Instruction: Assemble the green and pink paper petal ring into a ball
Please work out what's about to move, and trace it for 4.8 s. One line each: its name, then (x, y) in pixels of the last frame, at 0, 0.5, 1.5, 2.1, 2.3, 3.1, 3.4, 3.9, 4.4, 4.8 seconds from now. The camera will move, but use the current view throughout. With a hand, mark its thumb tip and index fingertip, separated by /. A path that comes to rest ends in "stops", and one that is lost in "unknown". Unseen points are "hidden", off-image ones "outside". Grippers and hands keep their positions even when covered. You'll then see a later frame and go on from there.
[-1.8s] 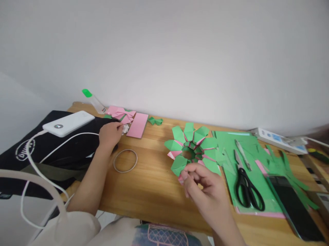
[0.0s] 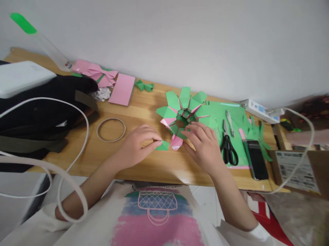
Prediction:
green and pink paper petal ring: (186, 118) (181, 119) (179, 123) (173, 130) (168, 135) stops
small folded green paper petal: (163, 146) (152, 135) (155, 169) (136, 131) (137, 133) (139, 128) (139, 127) (140, 127) (142, 130) (143, 130)
left hand: (161, 141)/(161, 144) (148, 131)/(148, 133) (158, 160)/(157, 166) (134, 124)/(135, 128) (135, 124)/(134, 129) (141, 120)/(139, 125) (141, 121)/(140, 125) (144, 121)/(142, 126) (148, 123)/(146, 128) (149, 123)/(147, 129)
right hand: (184, 140)/(181, 135) (180, 134)/(176, 127) (200, 156)/(190, 135) (169, 151)/(159, 137) (162, 155)/(153, 141) (162, 155)/(153, 144) (162, 155)/(153, 144) (162, 156)/(154, 145) (161, 157)/(154, 147) (162, 157)/(153, 148)

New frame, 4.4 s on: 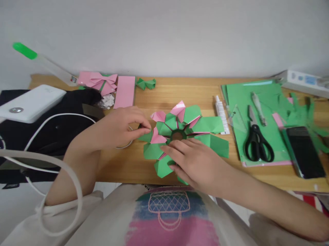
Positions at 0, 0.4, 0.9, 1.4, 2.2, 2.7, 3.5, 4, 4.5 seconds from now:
green and pink paper petal ring: (178, 138) (179, 137) (179, 137) (179, 136) (179, 136) (180, 143) (179, 148) stops
small folded green paper petal: (146, 137) (147, 136) (147, 136) (149, 138) (150, 135) (151, 136) (150, 125) stops
left hand: (151, 128)/(151, 133) (153, 128)/(152, 134) (153, 127)/(152, 133) (153, 129)/(152, 135) (152, 126)/(153, 131) (154, 129)/(153, 127) (151, 135)/(151, 135) (153, 135)/(152, 137) (151, 137)/(149, 138)
right hand: (172, 162)/(163, 152) (174, 162)/(163, 153) (174, 161)/(164, 154) (174, 160)/(162, 150) (173, 161)/(162, 150) (167, 132)/(156, 133) (153, 134)/(157, 135) (149, 140)/(158, 136) (150, 141)/(156, 136)

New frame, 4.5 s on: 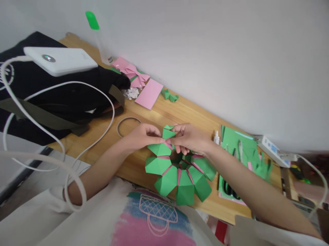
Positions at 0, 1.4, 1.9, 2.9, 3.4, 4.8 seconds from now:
green and pink paper petal ring: (179, 161) hidden (199, 157) (198, 137) (198, 140) (194, 137)
small folded green paper petal: (168, 133) hidden (187, 186) (199, 166) (213, 174) (199, 165)
right hand: (164, 144)/(170, 142) (241, 198)/(228, 197) (226, 189)/(220, 189) (231, 162)/(230, 159) (190, 182)/(186, 179) (176, 163)/(172, 164)

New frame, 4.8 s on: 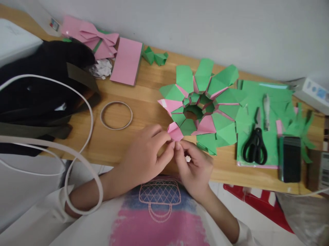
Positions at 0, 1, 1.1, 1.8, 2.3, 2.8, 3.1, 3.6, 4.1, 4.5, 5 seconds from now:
green and pink paper petal ring: (198, 107) (198, 107) (198, 106) (199, 107) (199, 107) (201, 109) (203, 108) (208, 108) (205, 110) (206, 109) (209, 106)
small folded green paper petal: (207, 143) (207, 144) (206, 143) (210, 143) (208, 145) (208, 147) (217, 146) (227, 147) (224, 147) (223, 145) (221, 142)
left hand: (172, 142)/(170, 146) (171, 141)/(170, 149) (172, 142)/(171, 149) (168, 140)/(168, 150) (172, 142)/(171, 151) (171, 142)/(169, 154) (167, 137)/(168, 145) (185, 145)/(185, 149) (183, 143)/(181, 145) (183, 141)/(186, 141) (185, 141)/(190, 143)
right hand: (177, 146)/(172, 148) (177, 145)/(172, 151) (178, 146)/(172, 149) (180, 145)/(174, 149) (179, 146)/(172, 147) (177, 145)/(172, 150) (183, 144)/(178, 147) (189, 144)/(188, 144) (193, 146)/(186, 149) (189, 145)/(184, 150) (191, 144)/(184, 151)

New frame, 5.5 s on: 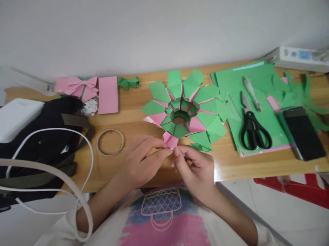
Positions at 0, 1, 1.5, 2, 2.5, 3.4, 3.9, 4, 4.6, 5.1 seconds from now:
small folded green paper petal: (201, 141) (201, 141) (200, 142) (202, 140) (203, 140) (198, 145) (197, 146) (197, 147) (192, 147) (185, 149)
left hand: (168, 151)/(172, 155) (168, 149)/(170, 151) (170, 146)/(169, 151) (120, 136)/(119, 140) (83, 97)/(81, 95) (159, 154)/(160, 158) (165, 152)/(166, 145) (165, 152)/(166, 146) (167, 147)/(165, 143) (170, 145)/(171, 145)
right hand: (175, 152)/(171, 158) (174, 151)/(170, 158) (175, 152)/(170, 157) (176, 151)/(173, 158) (174, 151)/(173, 157) (178, 165)/(172, 161) (209, 145)/(193, 146) (205, 143)/(193, 146) (195, 144)/(194, 144) (183, 144)/(184, 132)

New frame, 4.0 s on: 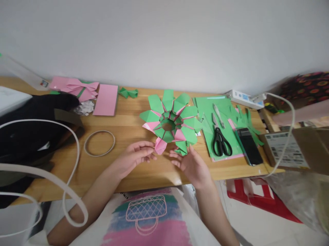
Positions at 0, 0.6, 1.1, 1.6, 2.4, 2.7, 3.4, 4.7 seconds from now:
small folded green paper petal: (181, 148) (178, 149) (172, 149) (177, 148) (179, 154) (179, 155) (178, 156) (176, 151)
left hand: (157, 151)/(156, 147) (158, 147)/(156, 146) (161, 144)/(160, 146) (163, 151)/(160, 152) (175, 158)/(175, 156) (171, 157)/(175, 159) (173, 160)/(175, 163) (173, 158)/(174, 163)
right hand: (188, 144)/(178, 148) (180, 145)/(179, 147) (172, 144)/(172, 137) (177, 144)/(179, 144) (181, 143)/(180, 146) (179, 144)/(179, 146) (181, 147)/(179, 149) (178, 162)/(179, 156)

